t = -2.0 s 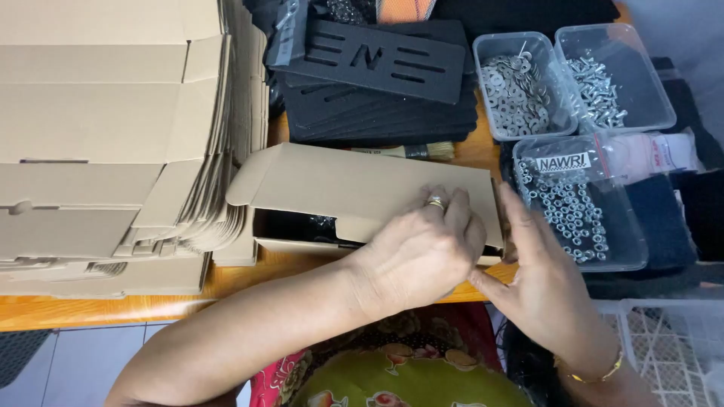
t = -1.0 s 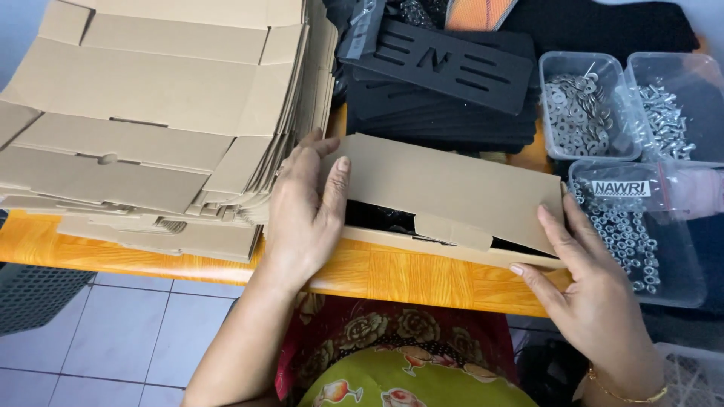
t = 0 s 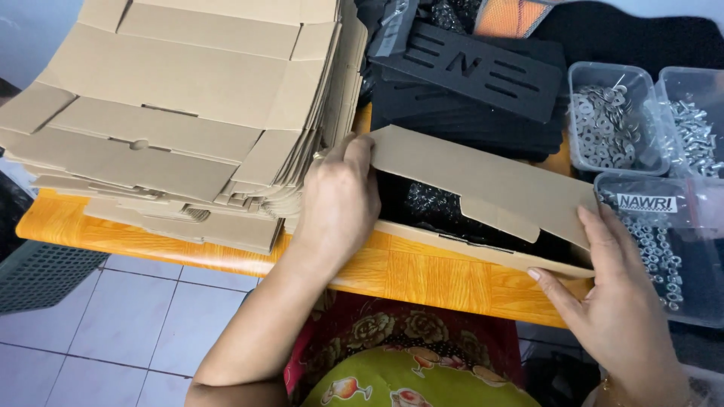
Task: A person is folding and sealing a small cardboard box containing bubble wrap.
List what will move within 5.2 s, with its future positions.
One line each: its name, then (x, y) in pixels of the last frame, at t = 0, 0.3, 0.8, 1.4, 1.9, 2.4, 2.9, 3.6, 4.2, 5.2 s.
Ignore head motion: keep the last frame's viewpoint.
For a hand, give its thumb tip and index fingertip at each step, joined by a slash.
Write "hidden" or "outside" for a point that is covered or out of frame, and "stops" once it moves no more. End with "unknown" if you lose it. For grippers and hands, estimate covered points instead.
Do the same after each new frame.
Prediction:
small brown cardboard box: (475, 203) (485, 204) (489, 197) (490, 190) (490, 194) (488, 199) (486, 211) (487, 214) (484, 214) (469, 229)
left hand: (350, 177)/(369, 146) (376, 148)/(364, 135) (388, 109)/(365, 119) (361, 133)/(369, 96) (382, 139)/(373, 130) (378, 151)/(367, 153) (389, 152)/(398, 136) (392, 198)/(377, 184) (393, 198)/(377, 166) (379, 228)/(355, 165)
right hand: (540, 276)/(587, 207) (561, 287)/(627, 201) (561, 269)/(669, 187) (577, 233)/(698, 153) (572, 239)/(673, 170) (572, 241)/(660, 179) (590, 254)/(640, 218) (559, 293)/(600, 247) (534, 285)/(579, 248) (550, 287)/(601, 242)

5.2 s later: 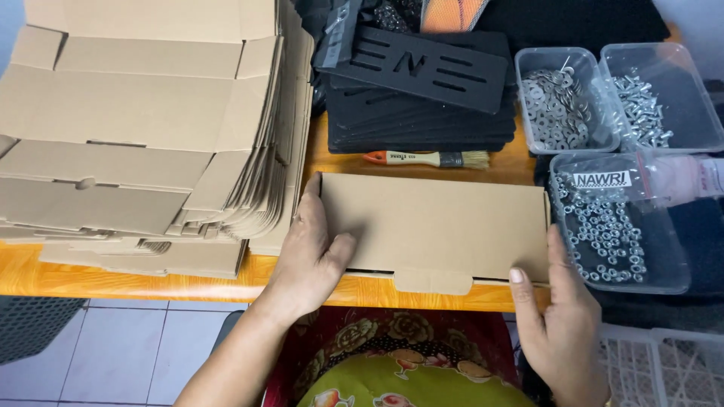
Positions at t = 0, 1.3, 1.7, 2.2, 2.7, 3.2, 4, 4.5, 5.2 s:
small brown cardboard box: (432, 228) (432, 182) stops
left hand: (344, 238)/(314, 177) (397, 173)/(402, 130) (421, 217)/(430, 158) (400, 242)/(409, 186) (411, 238)/(418, 178) (422, 236)/(381, 223) (397, 236)/(411, 216) (400, 242)/(415, 223) (399, 239)/(413, 232)
right hand: (516, 276)/(559, 227) (499, 229)/(548, 175) (481, 240)/(494, 175) (463, 240)/(454, 189) (455, 233)/(463, 182) (458, 233)/(468, 176) (452, 215)/(476, 176) (461, 222)/(474, 177) (459, 222)/(473, 182)

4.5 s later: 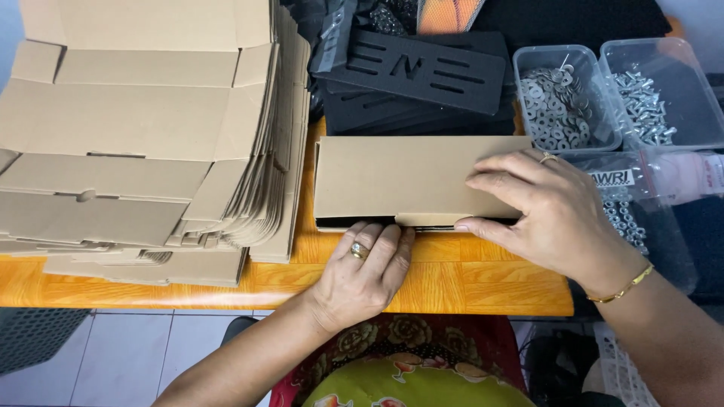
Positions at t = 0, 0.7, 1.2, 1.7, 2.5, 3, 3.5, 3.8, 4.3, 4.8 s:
left hand: (397, 248)/(412, 228) (396, 245)/(410, 237) (398, 247)/(413, 237) (401, 247)/(413, 233) (404, 242)/(406, 239) (404, 242)/(406, 237) (410, 238)/(410, 239) (410, 236)/(412, 234) (403, 237)/(405, 233) (406, 210)/(408, 208)
right hand: (458, 225)/(471, 180) (457, 226)/(471, 186) (478, 223)/(503, 230) (463, 233)/(468, 223) (470, 222)/(471, 229) (469, 220)/(470, 226) stops

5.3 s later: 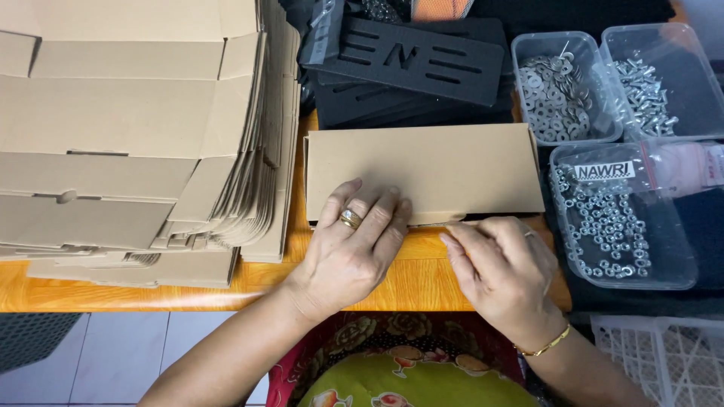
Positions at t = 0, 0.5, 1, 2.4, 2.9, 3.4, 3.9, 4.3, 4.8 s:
left hand: (392, 222)/(406, 203) (404, 222)/(409, 214) (415, 207)/(409, 215) (392, 227)/(399, 229) (407, 223)/(407, 222) (405, 220)/(410, 220) (408, 211)/(407, 222) (401, 209)/(400, 218) (413, 225)/(430, 216)
right hand: (447, 237)/(452, 226) (446, 228)/(447, 227) (446, 225)/(449, 227) (463, 227)/(472, 214) (442, 236)/(448, 223) (448, 223)/(444, 224) (438, 223)/(448, 224) (477, 214)/(476, 203) (470, 207)/(459, 202)

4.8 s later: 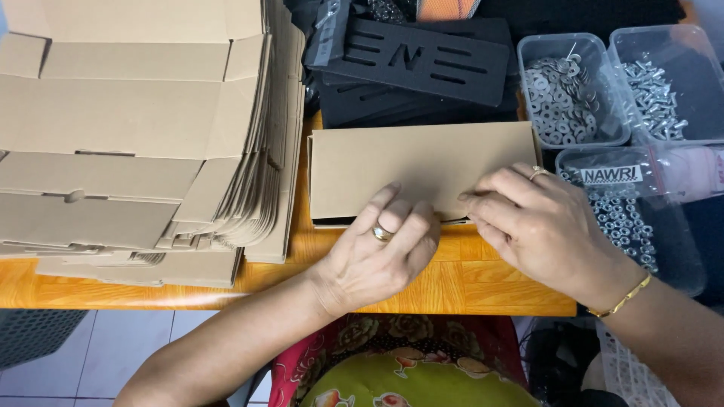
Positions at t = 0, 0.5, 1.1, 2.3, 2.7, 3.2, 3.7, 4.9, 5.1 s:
left hand: (417, 226)/(434, 216) (442, 231)/(447, 226) (425, 218)/(437, 219) (398, 222)/(374, 222) (380, 242)/(392, 226) (399, 248)/(415, 226) (410, 239)/(416, 225) (411, 249)/(415, 224) (408, 244)/(418, 222)
right hand: (475, 208)/(464, 202) (462, 213)/(461, 201) (468, 213)/(469, 203) (470, 222)/(482, 223) (463, 215)/(464, 198) (484, 206)/(453, 195) (495, 201)/(460, 186) (472, 217)/(480, 211) (473, 214)/(485, 211)

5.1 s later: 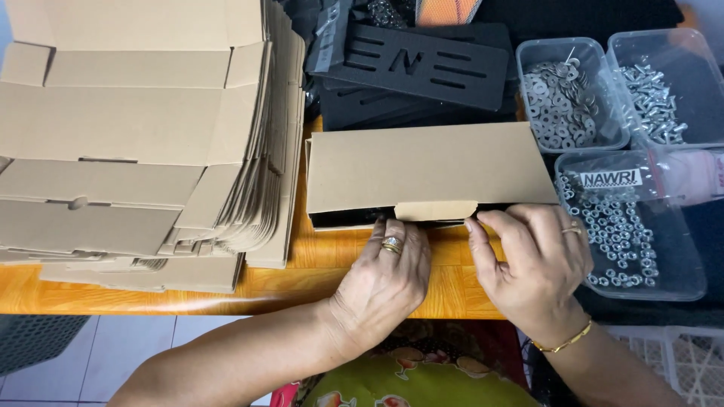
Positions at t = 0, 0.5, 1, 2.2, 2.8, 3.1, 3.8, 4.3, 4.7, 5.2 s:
left hand: (407, 249)/(416, 228) (410, 231)/(416, 224) (405, 236)/(410, 228) (391, 248)/(406, 225) (389, 243)/(405, 227) (392, 241)/(404, 225) (389, 246)/(405, 226) (384, 247)/(409, 224) (387, 258)/(408, 226) (385, 255)/(409, 228)
right hand: (470, 220)/(483, 217) (481, 200)/(461, 181) (475, 203)/(454, 185) (452, 230)/(446, 194) (424, 220)/(387, 200) (444, 212)/(380, 210) (435, 209)/(400, 211) (444, 225)/(396, 220) (430, 223)/(406, 228) (418, 219)/(400, 224)

